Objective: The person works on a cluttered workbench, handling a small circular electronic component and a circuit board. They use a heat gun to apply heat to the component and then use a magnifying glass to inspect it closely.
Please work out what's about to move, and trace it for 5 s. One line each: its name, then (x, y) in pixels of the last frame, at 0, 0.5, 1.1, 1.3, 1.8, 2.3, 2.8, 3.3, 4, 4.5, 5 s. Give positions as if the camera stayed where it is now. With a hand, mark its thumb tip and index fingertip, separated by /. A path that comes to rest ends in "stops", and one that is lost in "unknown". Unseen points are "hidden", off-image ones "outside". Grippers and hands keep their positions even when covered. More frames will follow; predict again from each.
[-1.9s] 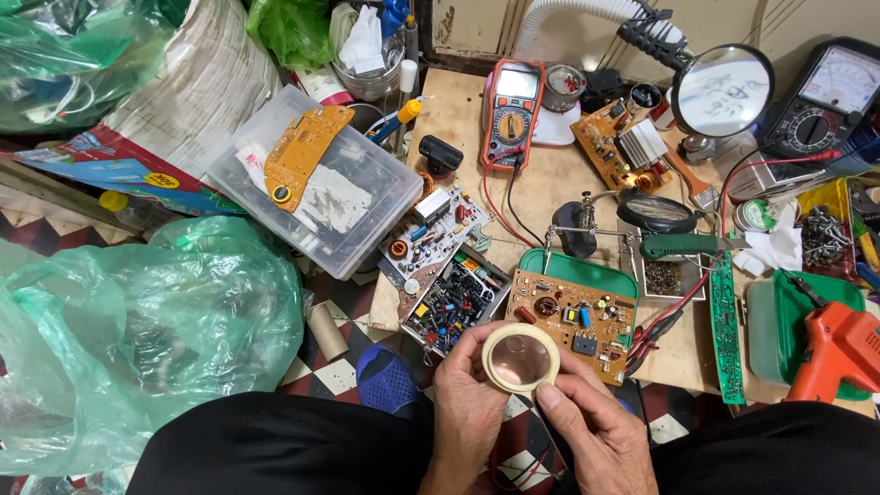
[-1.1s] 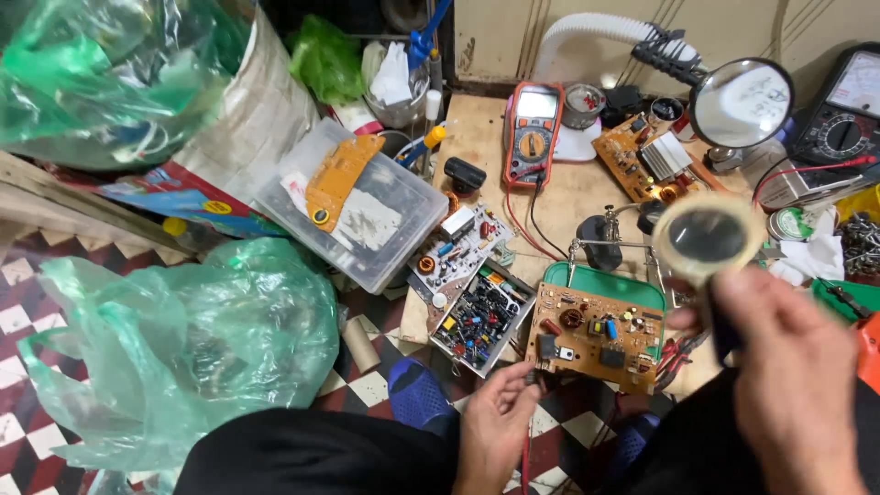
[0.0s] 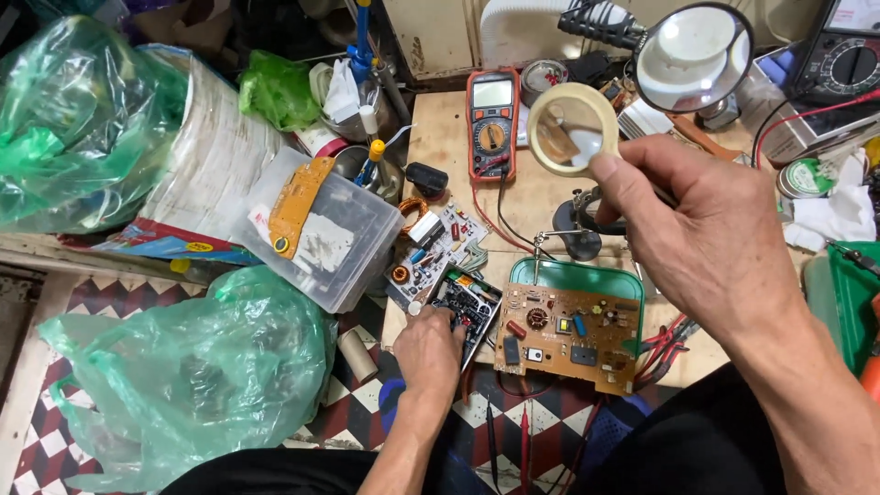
cream-rimmed magnifying glass with blue handle: (573, 132) (627, 120) (593, 148) (592, 177) (505, 307) (449, 354) (453, 355) (447, 355) (439, 359) stops
small black electronic component: hidden (438, 325) (426, 339) (426, 341) (433, 342) hidden hidden hidden hidden hidden hidden
left hand: (466, 332)/(450, 321) (434, 333)/(434, 316) (423, 348)/(430, 321) (423, 349)/(428, 318) (436, 354)/(439, 323) (448, 359)/(442, 325) (443, 353)/(440, 321) stops
right hand: (603, 162)/(595, 188) (652, 152)/(636, 170) (619, 172)/(615, 191) (616, 207)/(608, 229) (525, 346)/(513, 350) (468, 385)/(456, 378) (470, 387)/(459, 374) (464, 388)/(452, 378) (458, 389)/(444, 374) stops

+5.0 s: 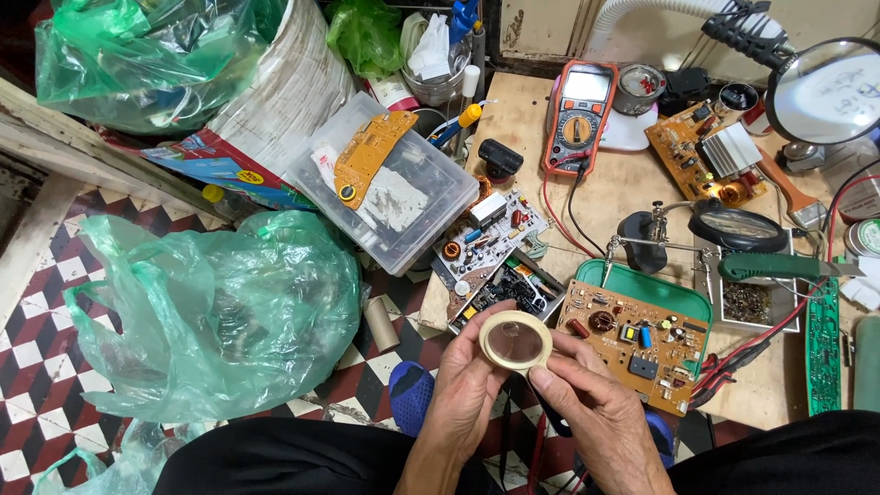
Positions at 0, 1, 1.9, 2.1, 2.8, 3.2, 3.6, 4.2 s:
left hand: (518, 337)/(514, 305) (510, 341)/(503, 302) (508, 335)/(507, 308) (505, 333)/(507, 307) (504, 334)/(500, 315) (501, 329)/(500, 314) (511, 332)/(506, 307) (518, 336)/(514, 310)

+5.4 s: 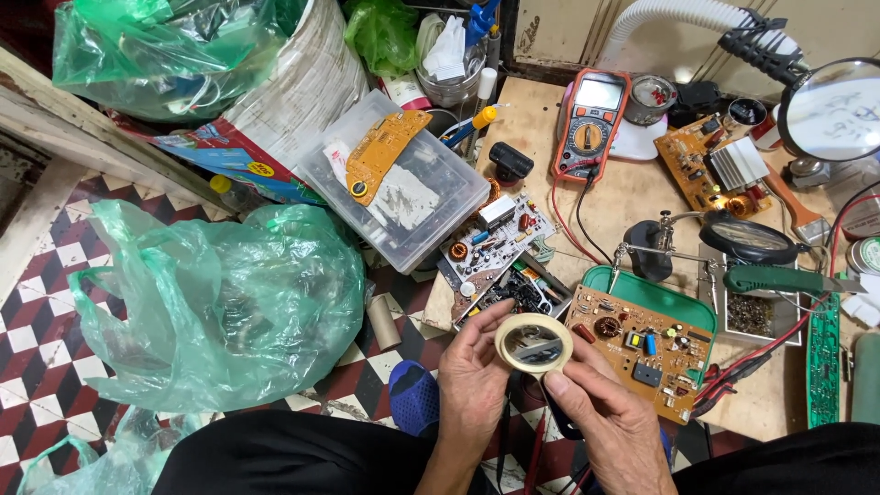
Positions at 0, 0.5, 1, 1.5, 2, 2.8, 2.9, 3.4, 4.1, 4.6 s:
cream-rimmed magnifying glass with blue handle: (533, 346) (575, 321) (629, 334) (627, 346) (635, 347) (605, 344) (604, 344) (570, 350) (565, 351) (541, 355)
small black electronic component: hidden hidden hidden hidden hidden (488, 328) (476, 331) (486, 337) (495, 345) (498, 346)
left hand: (532, 342)/(514, 304) (501, 328)/(497, 302) (521, 301)/(520, 279) (505, 341)/(505, 331) (497, 345)/(495, 335) (483, 327)/(478, 314) (472, 336)/(469, 322) (480, 341)/(482, 322) (482, 343)/(493, 329) (491, 349)/(495, 329)
right hand: (550, 383)/(539, 359) (584, 363)/(583, 333) (629, 371)/(623, 353) (635, 379)/(617, 370) (642, 381)/(619, 371) (614, 374)/(591, 370) (613, 375)/(590, 370) (581, 381)/(557, 377) (572, 381)/(551, 380) (552, 388)/(529, 383)

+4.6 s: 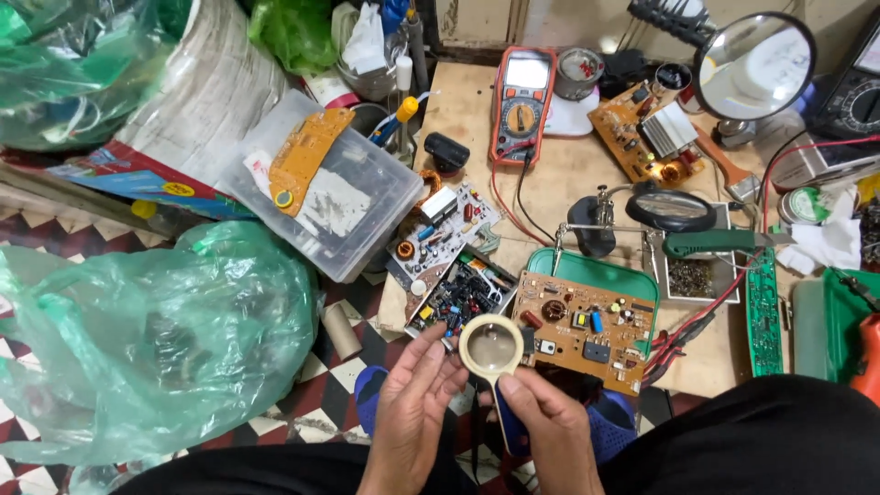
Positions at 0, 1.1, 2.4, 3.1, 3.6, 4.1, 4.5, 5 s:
cream-rimmed magnifying glass with blue handle: (491, 348) (519, 335) (529, 330) (544, 327) (548, 329) (549, 328) (545, 328) (537, 331)
small black electronic component: hidden hidden hidden hidden hidden hidden (477, 316) (459, 325)
left hand: (440, 348)/(445, 326) (445, 345)/(453, 324) (412, 326)/(417, 307) (442, 322)/(447, 308) (430, 321)/(433, 327) (459, 330)/(439, 329) (471, 314)/(464, 306) (451, 327)/(462, 304)
right hand: (504, 380)/(483, 377) (528, 366)/(513, 361) (540, 361)/(518, 361) (555, 358)/(528, 362) (560, 359)/(532, 361) (560, 361)/(534, 358) (557, 362)/(530, 363) (549, 361)/(524, 365)

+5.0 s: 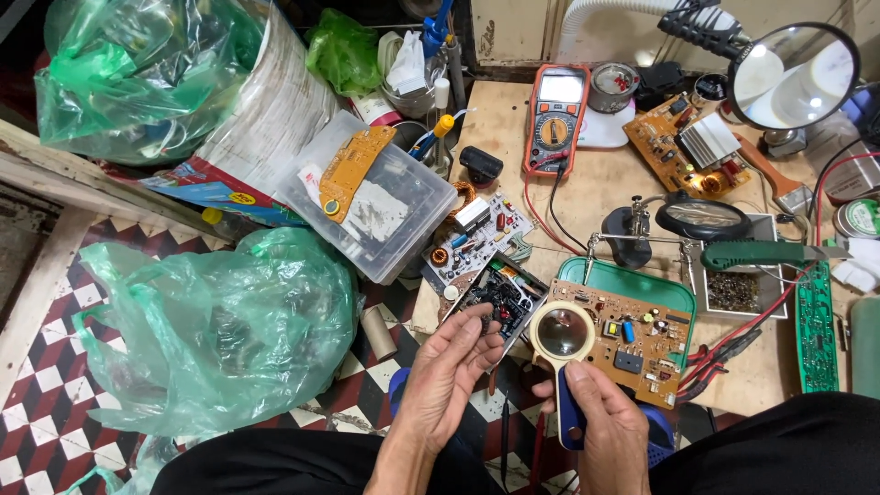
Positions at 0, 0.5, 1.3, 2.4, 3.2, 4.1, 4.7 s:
cream-rimmed magnifying glass with blue handle: (562, 334) (561, 335) (531, 341) (505, 352) (503, 351) (501, 352) (562, 327)
left hand: (478, 326)/(489, 306) (487, 330)/(483, 308) (481, 329)/(487, 308) (504, 342)/(504, 317) (508, 345)/(501, 321) (509, 347)/(501, 324) (476, 328)/(475, 306)
right hand: (573, 364)/(549, 367) (573, 364)/(547, 371) (545, 375)/(524, 363) (520, 383)/(506, 366) (519, 383)/(506, 364) (517, 384)/(504, 362) (571, 358)/(558, 348)

